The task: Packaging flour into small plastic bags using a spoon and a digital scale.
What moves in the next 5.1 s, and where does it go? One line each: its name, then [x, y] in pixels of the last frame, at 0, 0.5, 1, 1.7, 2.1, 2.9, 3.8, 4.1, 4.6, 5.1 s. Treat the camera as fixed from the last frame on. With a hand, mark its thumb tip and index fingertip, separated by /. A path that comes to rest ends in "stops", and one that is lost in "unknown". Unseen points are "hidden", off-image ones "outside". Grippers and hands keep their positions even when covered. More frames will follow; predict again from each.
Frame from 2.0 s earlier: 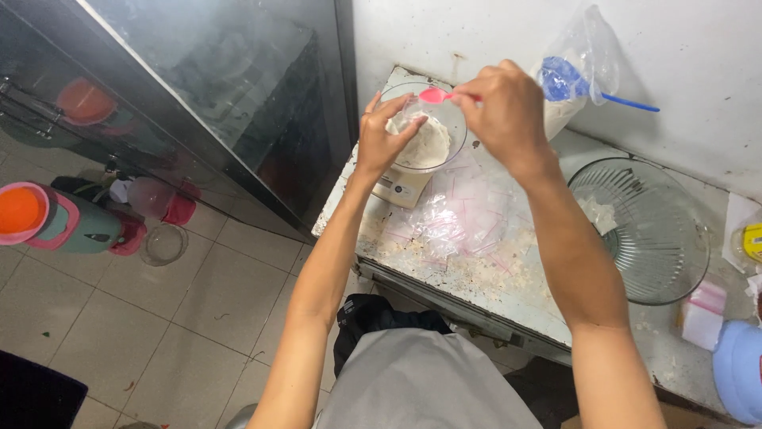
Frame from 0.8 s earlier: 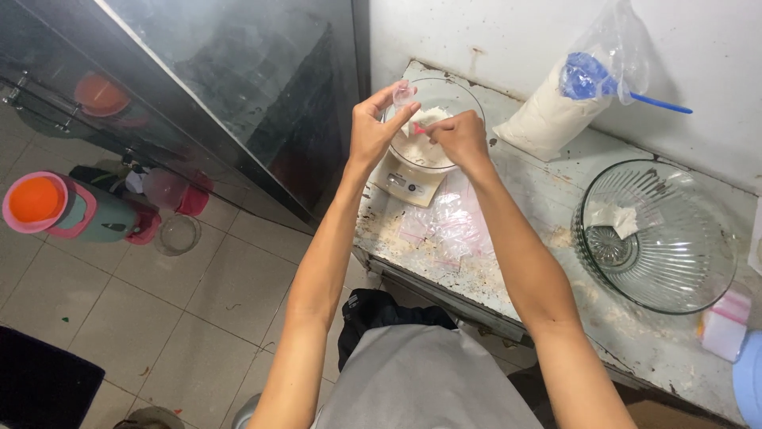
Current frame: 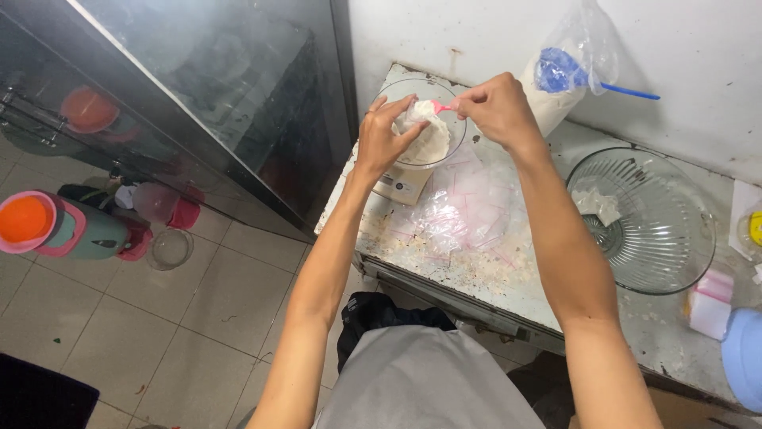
small pink plastic spoon: [443, 107] [413, 114] [449, 125] [441, 139] stops
small clear zip bag: [411, 118] [406, 122] [401, 107] [410, 104] [438, 102] [466, 105] [475, 115] [475, 116] [484, 124] [489, 127]
left hand: [427, 123]/[415, 97] [416, 123]/[413, 99] [417, 113]/[405, 89] [425, 109]/[413, 87] [452, 102]/[438, 82] [467, 123]/[462, 112] [471, 97]/[471, 90] [473, 100]/[476, 97] [486, 108]/[487, 104] [476, 114]/[484, 113]
right hand: [455, 105]/[458, 121] [439, 113]/[433, 124] [457, 118]/[458, 123] [433, 128]/[435, 109] [443, 107]/[439, 109] [478, 100]/[477, 106] [489, 100]/[486, 99] [483, 106]/[485, 104] [490, 110]/[489, 111] [504, 109]/[504, 112]

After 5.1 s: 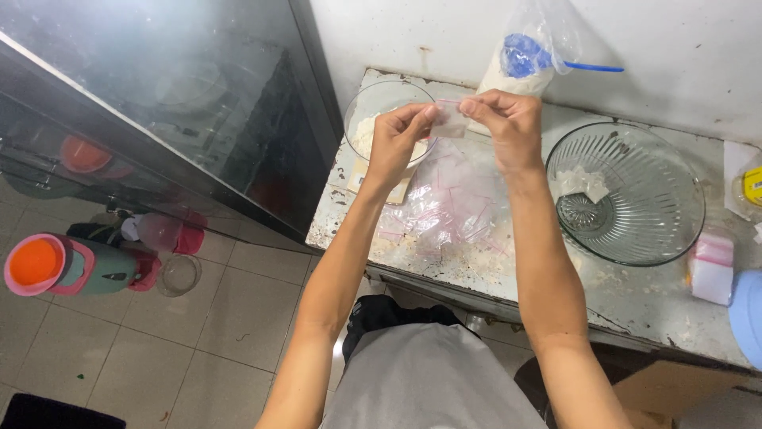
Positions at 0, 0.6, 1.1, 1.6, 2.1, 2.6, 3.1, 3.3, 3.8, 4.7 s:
small clear zip bag: [449, 119] [467, 127] [482, 132] [498, 142] [630, 183] [620, 185] [633, 195] stops
left hand: [434, 108]/[443, 106] [475, 152]/[470, 136] [468, 133]/[478, 143] [450, 128]/[489, 153] [488, 155]/[495, 160] [489, 160]/[497, 162] [470, 155]/[478, 157] [458, 154]/[464, 155] [419, 229]/[422, 216] [437, 210]/[432, 200]
right hand: [460, 100]/[461, 102] [479, 99]/[479, 108] [498, 104]/[492, 112] [514, 115]/[507, 124] [638, 171]/[628, 174] [635, 188]/[636, 188] [656, 192]/[666, 196] [644, 169]/[657, 170] [438, 208]/[444, 199] [469, 166]/[469, 163]

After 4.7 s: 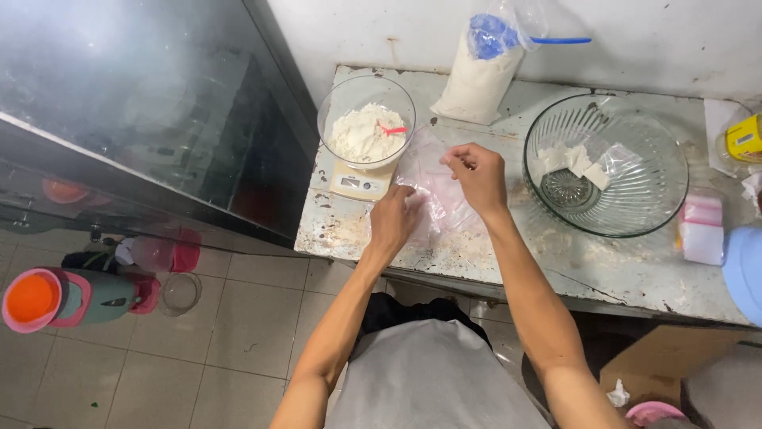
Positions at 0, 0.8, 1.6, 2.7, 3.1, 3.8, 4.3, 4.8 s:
small clear zip bag: [436, 162] [440, 157] [457, 177] [447, 170] [445, 169] [451, 161] [458, 140] [455, 164]
left hand: [421, 204]/[414, 194] [435, 155]/[435, 158] [452, 157]/[458, 156] [447, 161]/[451, 154] [443, 158]/[446, 150] [448, 156]/[450, 150] [447, 156]/[448, 155] [445, 166]/[442, 173]
right hand: [446, 157]/[446, 154] [445, 161]/[455, 150] [464, 174]/[461, 170] [443, 168]/[449, 170] [445, 164]/[446, 167] [448, 163]/[454, 163] [455, 160]/[454, 155] [462, 150]/[463, 151]

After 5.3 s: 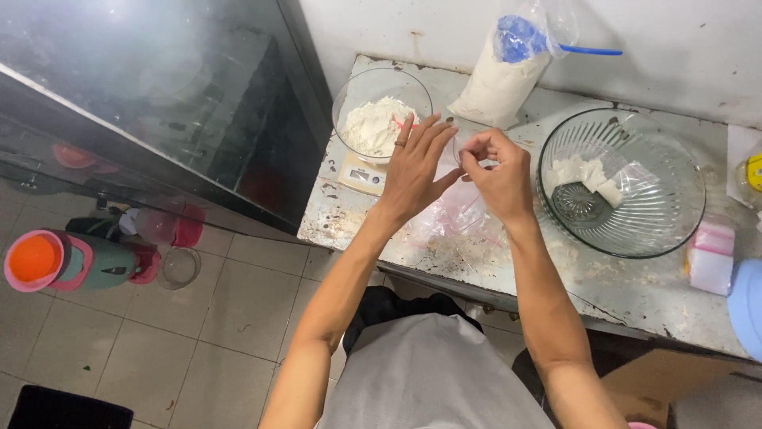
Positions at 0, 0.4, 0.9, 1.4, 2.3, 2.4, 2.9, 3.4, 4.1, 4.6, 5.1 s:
small pink plastic spoon: [408, 126] [408, 126] [408, 126] [408, 126] [408, 127] [406, 126] [386, 129] [381, 129] [409, 104] [386, 117] [388, 120]
small clear zip bag: [460, 160] [442, 159] [416, 155] [385, 148] [334, 127] [329, 129] [328, 126] [323, 125] [379, 118] [373, 125] [329, 108]
left hand: [460, 168]/[457, 127] [446, 164]/[441, 137] [421, 160]/[415, 141] [395, 152]/[388, 130] [352, 128]/[333, 110] [346, 128]/[330, 111] [344, 125]/[328, 107] [341, 127]/[322, 107] [394, 127]/[374, 106] [391, 125]/[372, 103] [347, 109]/[331, 93]
right hand: [464, 153]/[467, 151] [449, 153]/[437, 150] [416, 155]/[421, 147] [391, 145]/[389, 137] [410, 130]/[411, 124] [414, 127]/[416, 128] [392, 129]/[402, 137] [391, 127]/[387, 135] [423, 98]/[429, 121] [395, 112]/[401, 126] [397, 117]/[395, 120]

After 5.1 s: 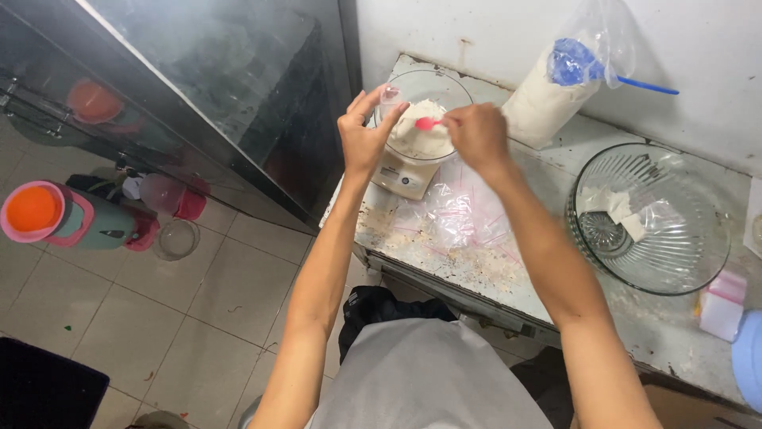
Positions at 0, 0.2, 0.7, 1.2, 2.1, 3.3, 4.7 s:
small pink plastic spoon: [432, 123] [414, 131] [397, 134] [421, 114] [431, 110] [440, 137] [456, 125]
small clear zip bag: [388, 102] [383, 99] [374, 100] [381, 100] [423, 116] [397, 104] [410, 112]
left hand: [406, 106]/[393, 87] [399, 104]/[387, 86] [390, 102]/[379, 84] [398, 104]/[384, 86] [439, 120]/[426, 93] [416, 108]/[400, 87] [427, 116]/[411, 92]
right hand: [447, 121]/[445, 124] [425, 131]/[423, 141] [409, 131]/[406, 133] [435, 119]/[432, 117] [445, 111]/[441, 116] [453, 132]/[448, 136] [468, 116]/[470, 118]

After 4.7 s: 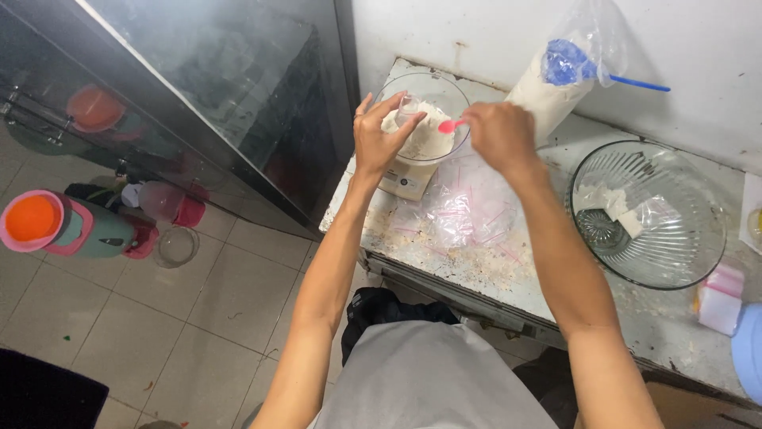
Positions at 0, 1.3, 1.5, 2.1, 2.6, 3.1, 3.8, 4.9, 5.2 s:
small pink plastic spoon: [454, 125] [448, 140] stops
small clear zip bag: [408, 112] [437, 111] [439, 104] [462, 118] [501, 130] [548, 149] [548, 168] [509, 155] [536, 161]
left hand: [425, 116]/[409, 93] [450, 127]/[432, 88] [438, 110]/[428, 81] [457, 105]/[461, 100] [500, 119]/[501, 113] [551, 136]/[548, 138] [551, 185]/[545, 174] [513, 170]/[512, 162] [541, 167]/[538, 163]
right hand: [465, 115]/[467, 118] [453, 102]/[448, 104] [453, 97]/[448, 101] [480, 104]/[477, 101] [514, 121]/[513, 121] [559, 138]/[560, 138] [578, 147]/[572, 155] [537, 139]/[531, 146] [566, 143]/[559, 151]

